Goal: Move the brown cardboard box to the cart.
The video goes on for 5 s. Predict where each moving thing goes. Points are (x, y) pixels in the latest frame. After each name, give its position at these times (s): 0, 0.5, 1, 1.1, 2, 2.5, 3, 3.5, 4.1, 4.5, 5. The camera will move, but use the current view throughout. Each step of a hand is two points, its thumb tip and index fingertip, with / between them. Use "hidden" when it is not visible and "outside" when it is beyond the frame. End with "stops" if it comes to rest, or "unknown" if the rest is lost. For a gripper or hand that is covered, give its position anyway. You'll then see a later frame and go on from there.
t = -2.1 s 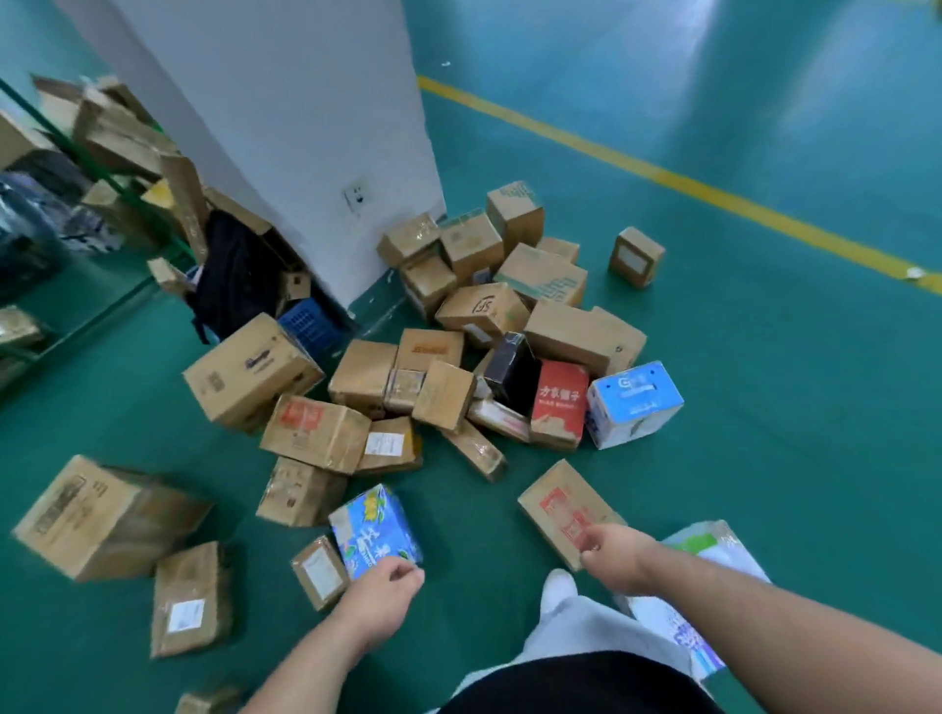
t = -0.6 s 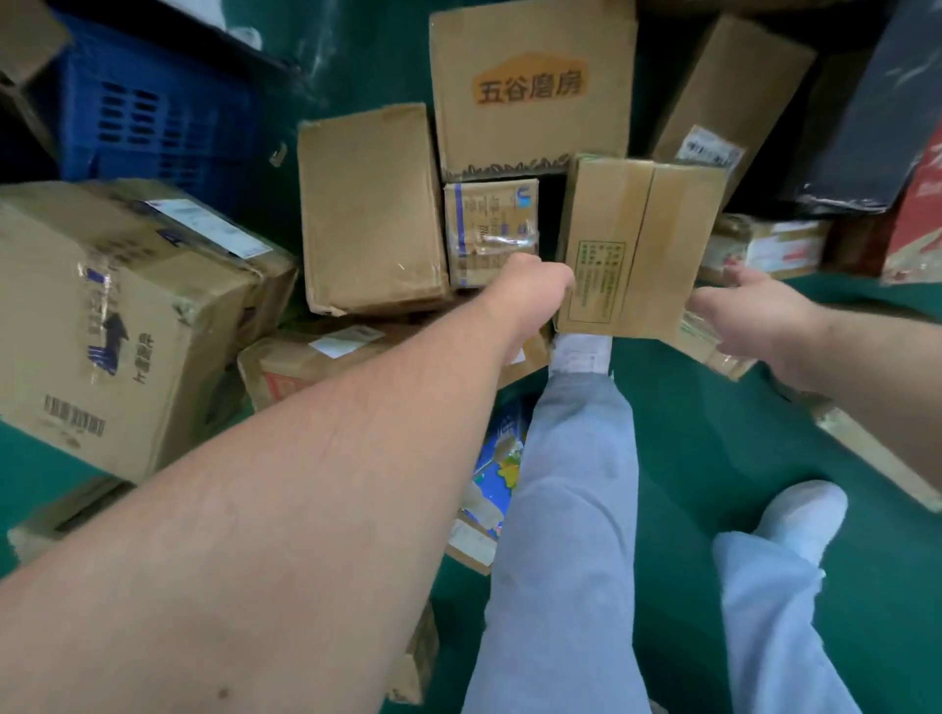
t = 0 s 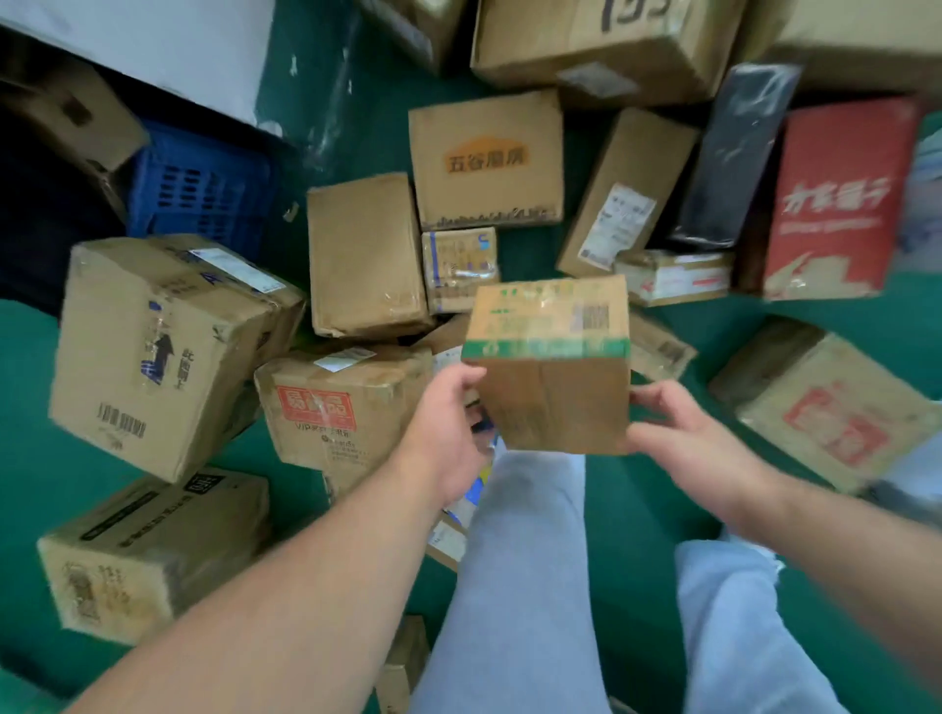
small brown box with green print and white shipping label: (552, 364) outside outside outside outside outside outside outside outside outside outside

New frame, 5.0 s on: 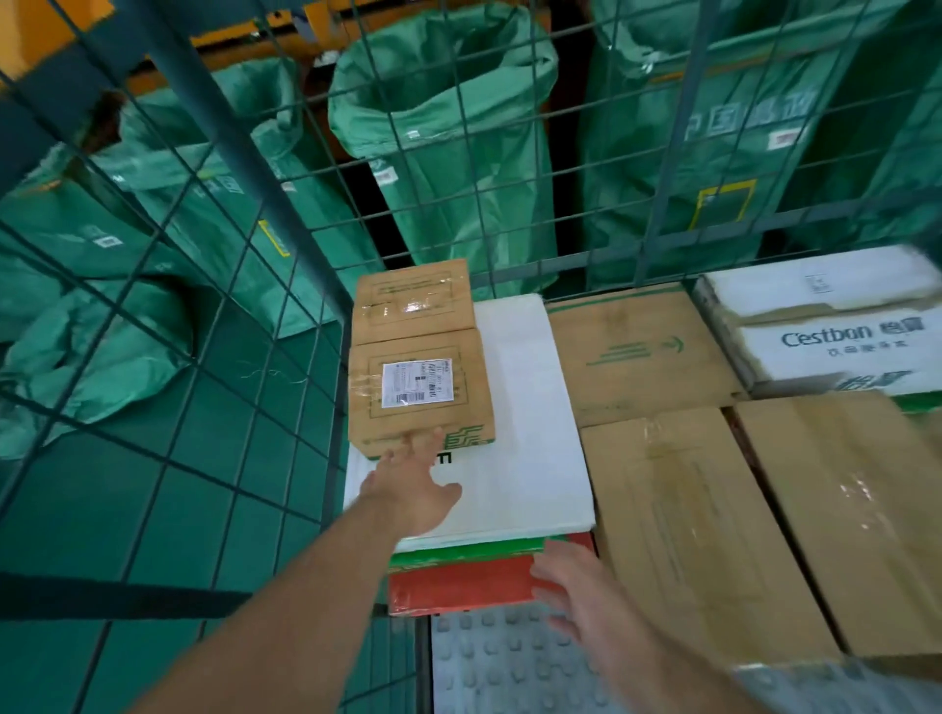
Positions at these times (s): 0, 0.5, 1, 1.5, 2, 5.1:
small brown box with green print and white shipping label: (421, 395) (439, 417) stops
left hand: (455, 483)/(438, 426) outside outside unknown
right hand: (526, 552)/(534, 549) outside unknown

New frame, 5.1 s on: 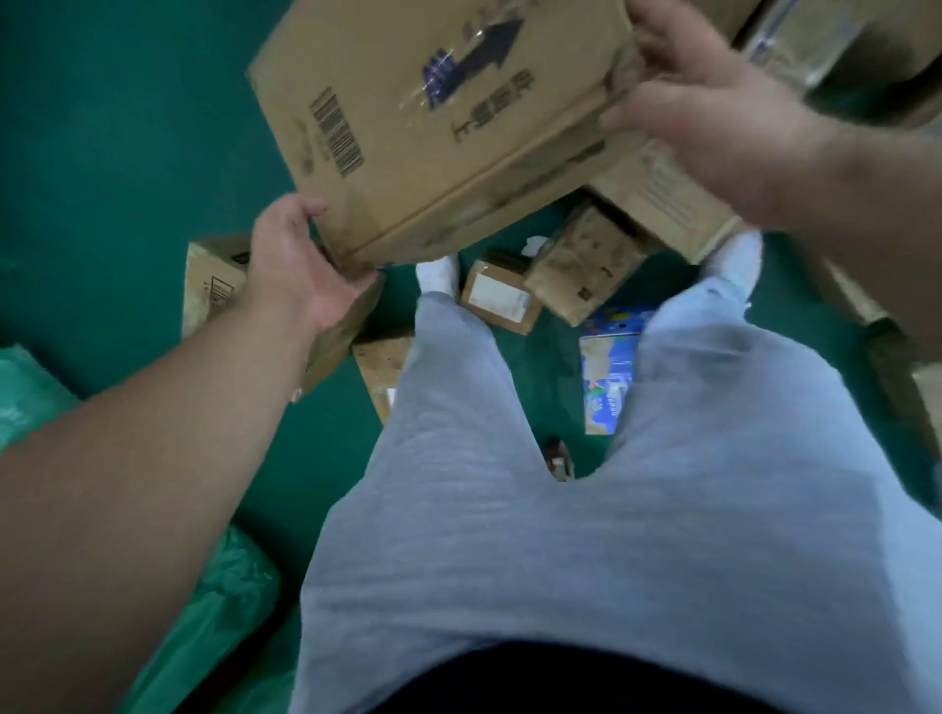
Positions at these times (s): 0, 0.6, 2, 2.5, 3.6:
large brown box with blue logo and arrow: (449, 118) (892, 217) outside outside (462, 711)
left hand: (332, 216)/(340, 192) (680, 693)/(586, 487) outside outside outside

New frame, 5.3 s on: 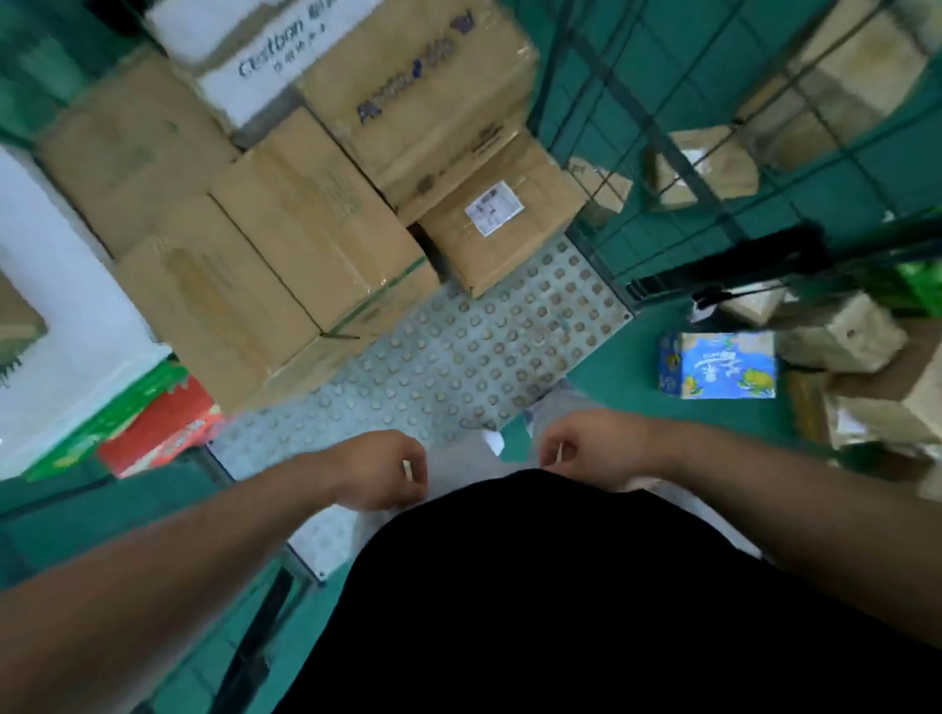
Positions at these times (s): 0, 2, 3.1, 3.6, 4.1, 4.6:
left hand: (422, 491)/(419, 490) (932, 647)/outside outside outside outside (855, 46)/(820, 55)
right hand: (541, 471)/(540, 471) outside outside outside outside (911, 98)/(897, 107)

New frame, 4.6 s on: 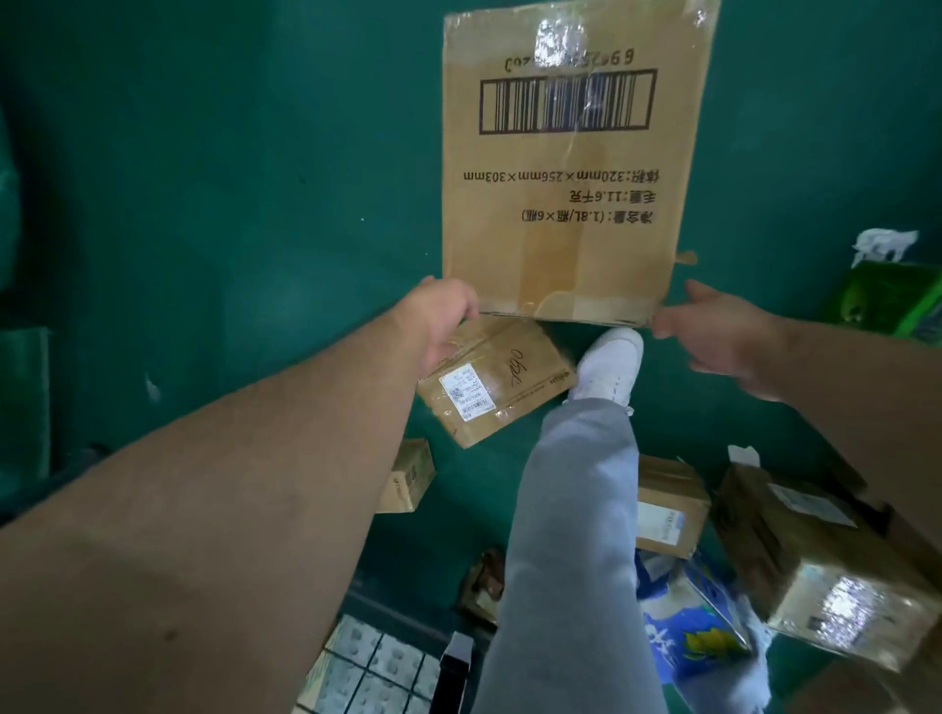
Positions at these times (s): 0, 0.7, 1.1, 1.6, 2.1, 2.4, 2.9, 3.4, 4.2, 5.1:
large brown FIFO box with barcode: (571, 165) outside hidden outside hidden outside outside outside outside outside
right hand: (657, 330)/(666, 293) outside unknown

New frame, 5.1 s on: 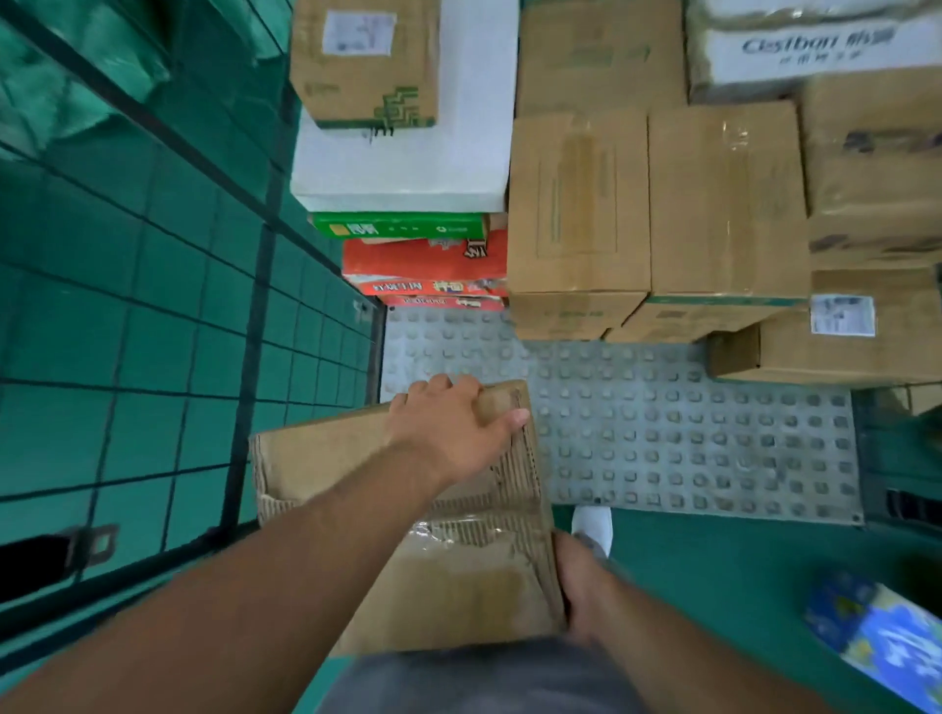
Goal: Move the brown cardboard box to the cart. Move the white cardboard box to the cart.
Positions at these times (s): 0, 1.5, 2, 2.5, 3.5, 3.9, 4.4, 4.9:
large brown FIFO box with barcode: (412, 523) (423, 359) (405, 322) (398, 316) hidden hidden hidden hidden
left hand: (524, 408)/(477, 390) (369, 397)/(380, 407) (368, 378)/(319, 362) (361, 384)/(360, 392) outside outside outside outside
right hand: (527, 539)/(538, 544) (522, 418)/(516, 427) (489, 399)/(482, 384) (468, 432)/(469, 443) outside outside outside outside

